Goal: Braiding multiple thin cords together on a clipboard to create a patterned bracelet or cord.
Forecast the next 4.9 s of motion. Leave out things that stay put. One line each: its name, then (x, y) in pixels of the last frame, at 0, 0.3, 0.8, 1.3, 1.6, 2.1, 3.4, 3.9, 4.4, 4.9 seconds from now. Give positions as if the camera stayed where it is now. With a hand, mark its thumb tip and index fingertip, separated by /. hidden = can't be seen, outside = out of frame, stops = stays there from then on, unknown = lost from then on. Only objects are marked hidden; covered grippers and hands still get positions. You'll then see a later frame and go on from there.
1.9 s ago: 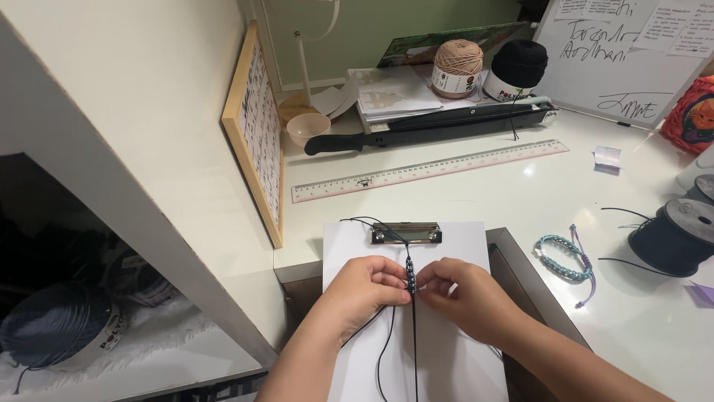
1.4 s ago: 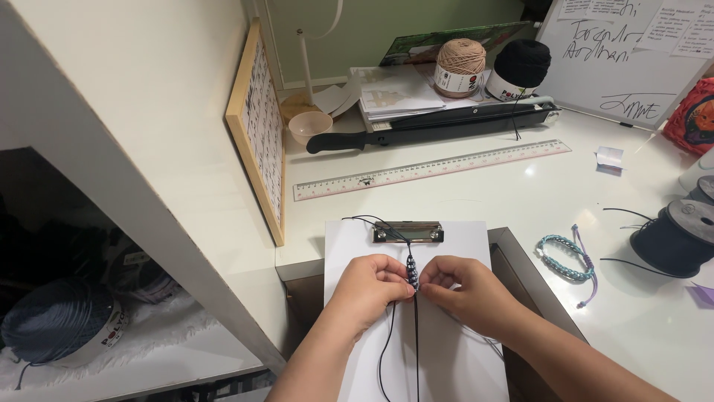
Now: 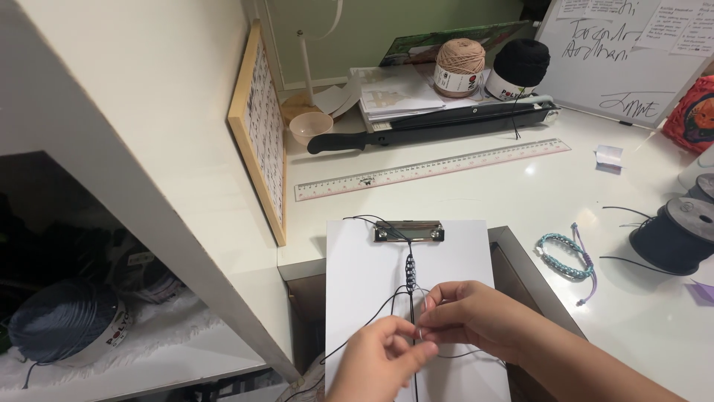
left hand: (433, 345)/(422, 343) (422, 337)/(416, 344) (395, 318)/(403, 320) (400, 311)/(409, 307) (407, 304)/(417, 299) (402, 315)/(419, 317) (408, 325)/(431, 312) (412, 310)/(415, 313) stops
right hand: (420, 321)/(431, 315) (421, 315)/(432, 312) (428, 306)/(430, 310) (417, 304)/(426, 303) (416, 306)/(426, 298) (414, 307)/(408, 309) (425, 307)/(428, 311) (437, 270)/(442, 274) (516, 229)/(511, 234) (570, 248)/(561, 264)

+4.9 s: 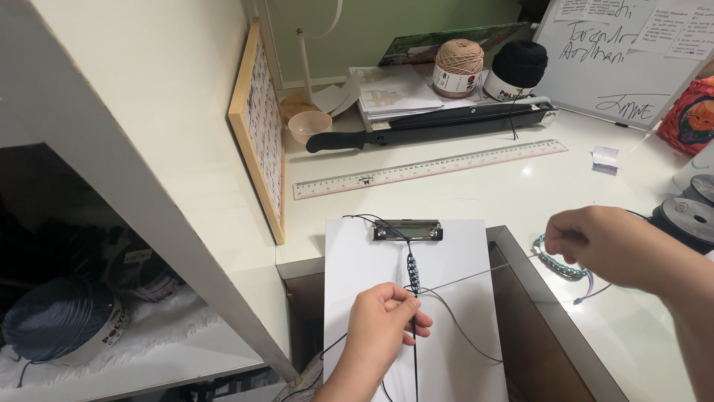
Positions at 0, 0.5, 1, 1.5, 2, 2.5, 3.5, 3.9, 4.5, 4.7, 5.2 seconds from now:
left hand: (413, 303)/(418, 308) (416, 297)/(419, 305) (409, 301)/(421, 301) (412, 301)/(422, 305) (417, 306)/(424, 311) (414, 324)/(419, 322) (399, 299)/(408, 292) (404, 300)/(410, 277) (385, 329)/(386, 321) outside/(382, 392) (396, 314)/(405, 319)
right hand: (568, 246)/(559, 262) (572, 309)/(574, 320) (432, 294)/(429, 303) (440, 297)/(438, 307) (428, 316)/(434, 310) (424, 313)/(434, 310) (422, 305)/(421, 303) (419, 303)/(413, 310) (435, 306)/(432, 304) (435, 303)/(437, 305) (530, 232)/(515, 216)

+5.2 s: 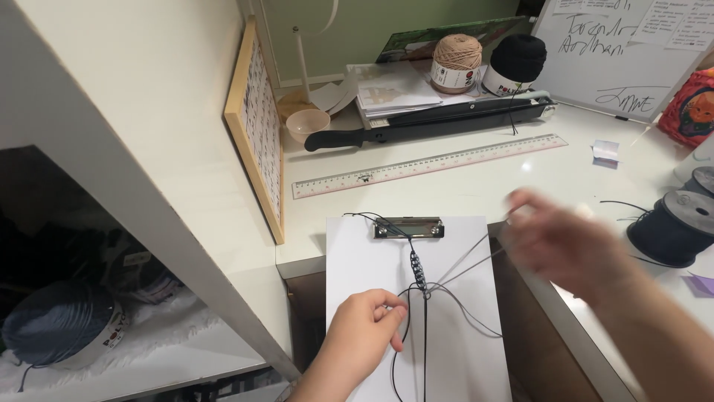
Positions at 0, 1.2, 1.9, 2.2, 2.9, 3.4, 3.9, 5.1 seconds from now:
left hand: (398, 311)/(407, 316) (424, 299)/(429, 309) (421, 303)/(424, 311) (424, 300)/(426, 309) (416, 303)/(424, 305) (426, 293)/(428, 302) (421, 295)/(427, 304) (422, 324)/(425, 332)
right hand: (533, 226)/(517, 211) (434, 299)/(425, 306) (458, 288)/(461, 298) (455, 316)/(457, 327) (434, 295)/(435, 305) (433, 300)/(435, 308) (431, 302)/(427, 305) (423, 293)/(422, 302)

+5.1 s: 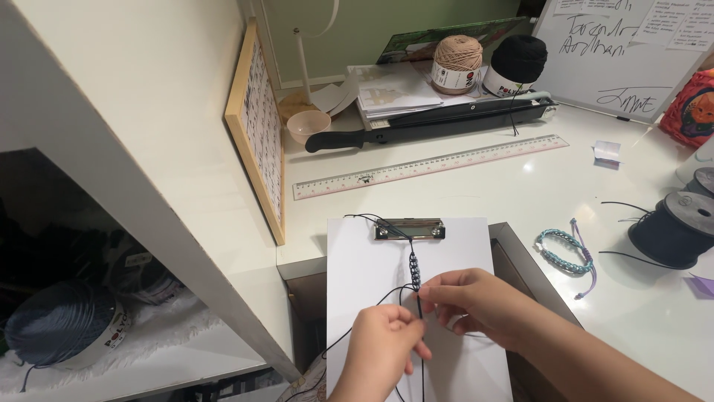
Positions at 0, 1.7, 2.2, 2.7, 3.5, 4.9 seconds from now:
right hand: (422, 295)/(421, 305) (419, 312)/(421, 313) (409, 318)/(435, 324) (412, 317)/(428, 328) (430, 319)/(429, 305) (422, 302)/(424, 309)

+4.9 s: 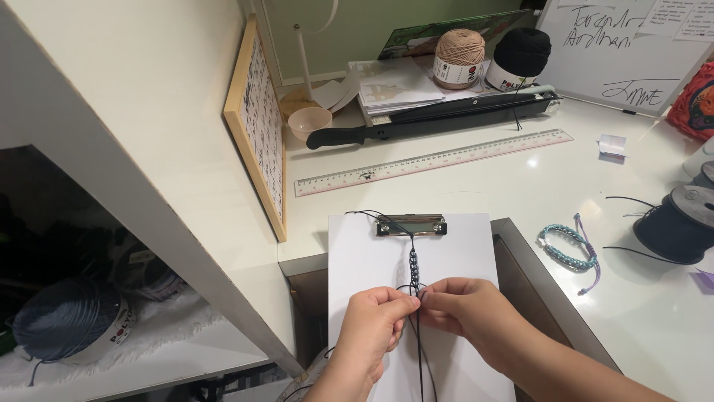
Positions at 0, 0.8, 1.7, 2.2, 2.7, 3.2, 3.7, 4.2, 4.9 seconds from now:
left hand: (417, 302)/(413, 309) (413, 305)/(407, 305) (407, 303)/(408, 308) (404, 292)/(402, 298) (394, 293)/(394, 308) (399, 311)/(397, 322) (327, 333)/(324, 347) (376, 323)/(374, 313) (395, 289)/(398, 296)
right hand: (422, 298)/(424, 305) (418, 295)/(416, 305) (416, 300)/(421, 306) (411, 305)/(416, 311) (410, 307)/(421, 313) (405, 310)/(411, 319) (408, 299)/(413, 311) (411, 299)/(422, 310) (414, 300)/(421, 310)

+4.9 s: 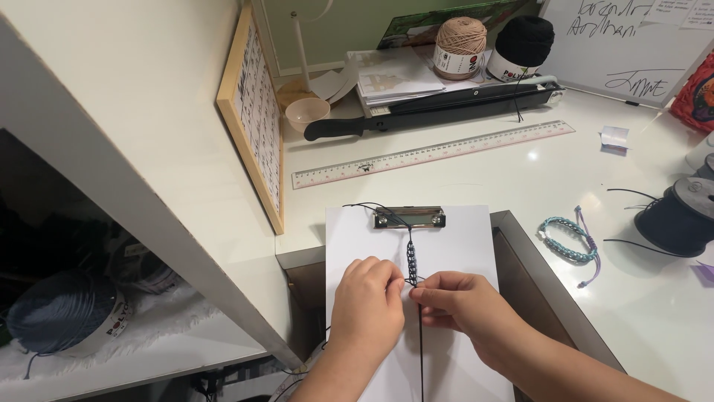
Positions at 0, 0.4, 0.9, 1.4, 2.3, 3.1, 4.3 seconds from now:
left hand: (393, 282)/(397, 289) (398, 296)/(400, 299) (391, 293)/(394, 300) (395, 319)/(398, 322) (417, 330)/(421, 336) (413, 301)/(415, 304) (400, 295)/(414, 288)
right hand: (413, 293)/(420, 304) (412, 292)/(418, 303) (412, 288)/(422, 302) (407, 297)/(421, 309) (417, 317)/(414, 327) (413, 309)/(429, 327) (422, 296)/(417, 302)

